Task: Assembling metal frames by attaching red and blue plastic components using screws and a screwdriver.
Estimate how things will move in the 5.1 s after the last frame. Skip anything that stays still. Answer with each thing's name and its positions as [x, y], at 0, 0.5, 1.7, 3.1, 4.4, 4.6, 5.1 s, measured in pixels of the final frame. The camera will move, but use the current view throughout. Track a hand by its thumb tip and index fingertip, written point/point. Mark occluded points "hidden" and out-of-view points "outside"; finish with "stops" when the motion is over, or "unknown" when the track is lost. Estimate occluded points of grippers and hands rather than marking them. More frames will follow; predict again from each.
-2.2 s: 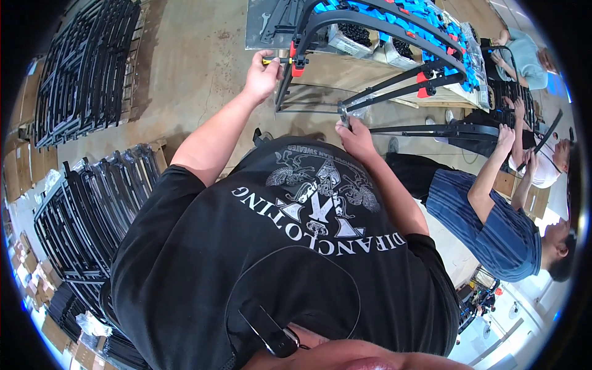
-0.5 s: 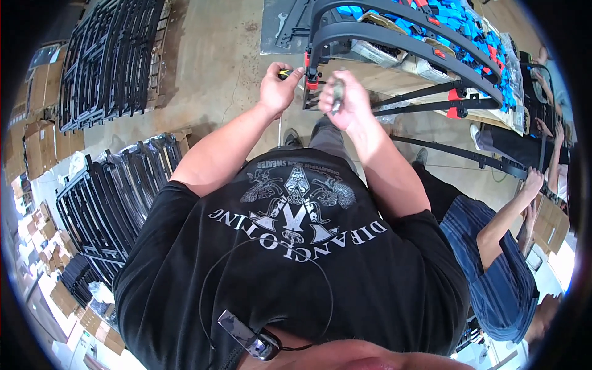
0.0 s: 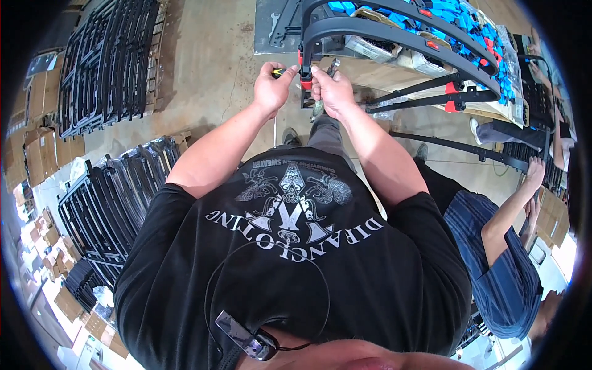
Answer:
silver ratchet wrench: [325, 89] [317, 78] [308, 111] [311, 86] [308, 105] [308, 99] [311, 96]
left hand: [294, 70]/[285, 72] [294, 67]/[285, 71] [294, 69]/[284, 72] [290, 66]/[284, 71] [286, 71]/[280, 72] [287, 72]/[282, 73] [291, 89]/[269, 81]
right hand: [312, 69]/[313, 75] [313, 86]/[319, 80] [302, 92]/[302, 97] [306, 92]/[313, 94] [297, 103]/[307, 100] [299, 107]/[308, 104] [302, 115]/[311, 103]

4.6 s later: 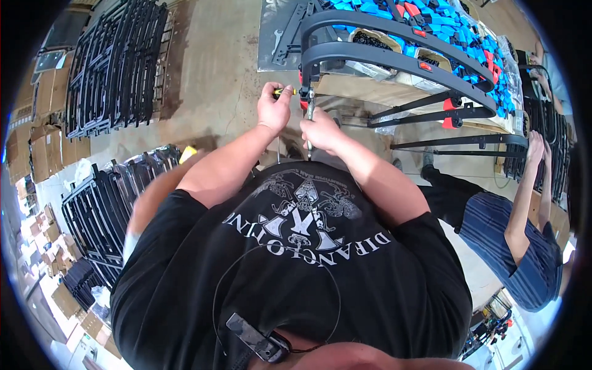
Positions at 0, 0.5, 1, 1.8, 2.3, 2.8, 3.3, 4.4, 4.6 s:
yellow and black T-handle screwdriver: [279, 92] [279, 95] [278, 95] [281, 89] [304, 109] [448, 146] [463, 127] [460, 125] [458, 125]
silver ratchet wrench: [310, 116] [313, 113] [313, 116] [364, 137] [395, 141] [434, 135] [429, 134] [445, 142] [445, 149]
black metal frame with red fittings: [400, 60] [401, 61] [403, 59] [408, 56] [408, 56] [408, 56] [405, 52] [415, 60] [415, 61]
left hand: [290, 89]/[285, 89] [293, 105]/[273, 97] [295, 120]/[291, 120] [302, 93]/[294, 95] [304, 120]/[304, 113] [439, 141]/[431, 138] [444, 126]/[437, 113] [448, 139]/[444, 143] [450, 133]/[447, 136]
right hand: [300, 123]/[310, 120] [303, 131]/[313, 120] [296, 127]/[306, 124] [355, 140]/[356, 139] [388, 149]/[390, 140] [445, 144]/[434, 141] [466, 126]/[461, 125] [467, 118]/[456, 123] [463, 117]/[453, 124]

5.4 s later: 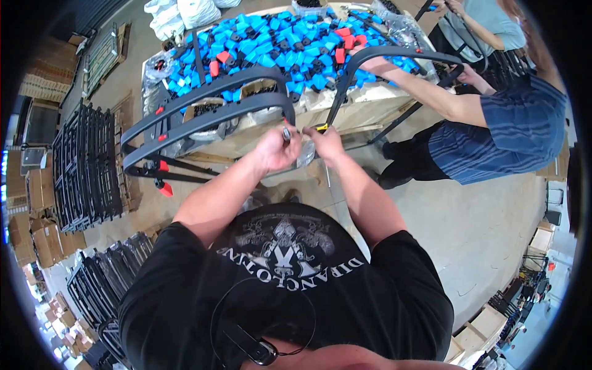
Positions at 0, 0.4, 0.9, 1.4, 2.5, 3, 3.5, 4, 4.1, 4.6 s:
yellow and black T-handle screwdriver: [322, 129] [324, 125] [323, 126] [322, 128] [317, 128] [267, 172] [232, 144] [201, 118] stops
silver ratchet wrench: [286, 135] [301, 155] [299, 165] [300, 163] [212, 145] [199, 151] hidden hidden hidden hidden
left hand: [296, 142]/[297, 146] [304, 163]/[298, 162] [302, 156]/[294, 156] [304, 158]/[293, 154] [222, 154]/[219, 146] [207, 156]/[195, 149] [186, 199]/[182, 193] [176, 174]/[173, 174] [176, 173]/[171, 172] [175, 181]/[175, 184]
right hand: [307, 128]/[315, 133] [306, 129]/[318, 134] [305, 127]/[319, 131] [306, 134]/[311, 138] [312, 133]/[318, 119] [267, 172]/[268, 164] [237, 144]/[244, 137] [295, 131]/[310, 132] [294, 132]/[307, 134] [291, 142]/[298, 145]

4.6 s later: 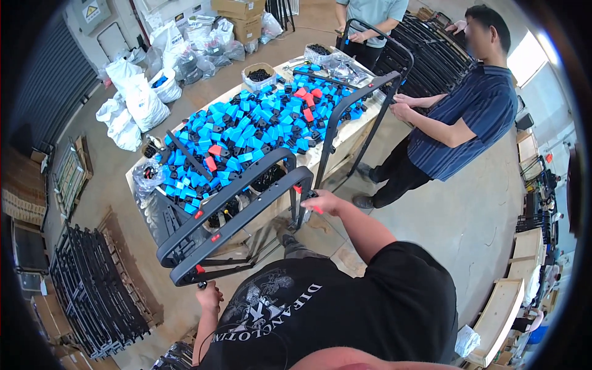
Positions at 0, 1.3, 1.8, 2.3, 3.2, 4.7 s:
black metal frame with red fittings: [236, 223] [242, 227] [242, 225] [234, 215] [224, 227] [215, 208]
left hand: [212, 281]/[213, 284] [220, 280]/[213, 276] [223, 279]/[213, 273] [225, 278]/[214, 273] [204, 250]/[184, 234] [291, 347]/[291, 348]
right hand: [306, 205]/[311, 205] [316, 208]/[324, 206] [305, 205]/[306, 201] [304, 210]/[311, 194] [239, 185]/[245, 163] [311, 258]/[314, 255]

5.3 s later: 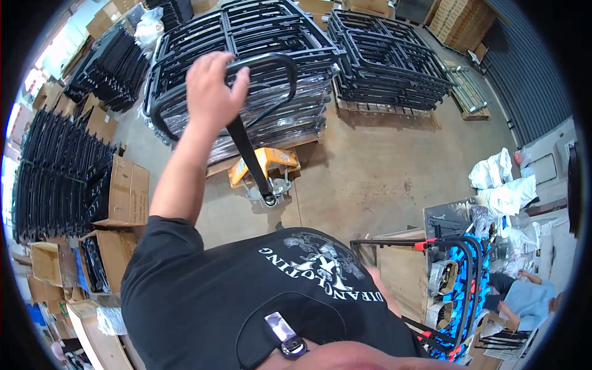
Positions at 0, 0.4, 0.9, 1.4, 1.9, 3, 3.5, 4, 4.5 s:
yellow pallet jack with black handle: [259, 176] [255, 147] [280, 96] [281, 89] [261, 109] [249, 76] stops
plain black metal frame: [278, 23] [278, 23] [283, 15] outside [323, 1] [473, 187] [463, 212] [469, 306] [399, 315]
left hand: [253, 74]/[240, 62] [245, 69]/[230, 67] [246, 68]/[226, 67] [248, 62]/[225, 67] [243, 68]/[228, 63] [365, 122]/[364, 135] [411, 149]/[401, 159] [373, 205]/[370, 202] [363, 235]/[363, 229]
right hand: [362, 272]/[362, 272] [341, 136]/[338, 139] [307, 45]/[303, 52] outside outside [460, 331]/[445, 334] [373, 332]/[365, 327] outside/[406, 367] [398, 365]/[389, 362]

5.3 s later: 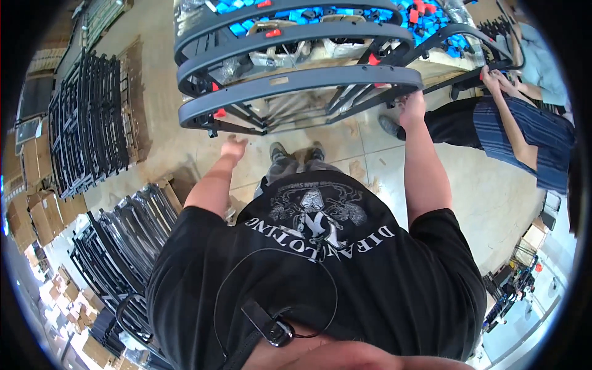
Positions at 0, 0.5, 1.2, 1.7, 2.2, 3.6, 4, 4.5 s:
left hand: [244, 144]/[234, 139] [221, 141]/[218, 136] [253, 64]/[241, 41] [249, 69]/[233, 47] [255, 66]/[241, 42] stops
right hand: [411, 82]/[401, 83] [355, 125]/[356, 122] [319, 35]/[327, 32] [315, 36]/[318, 36] [327, 18]/[322, 22] [281, 36]/[278, 47] [273, 41]/[271, 52] [273, 38]/[272, 46]

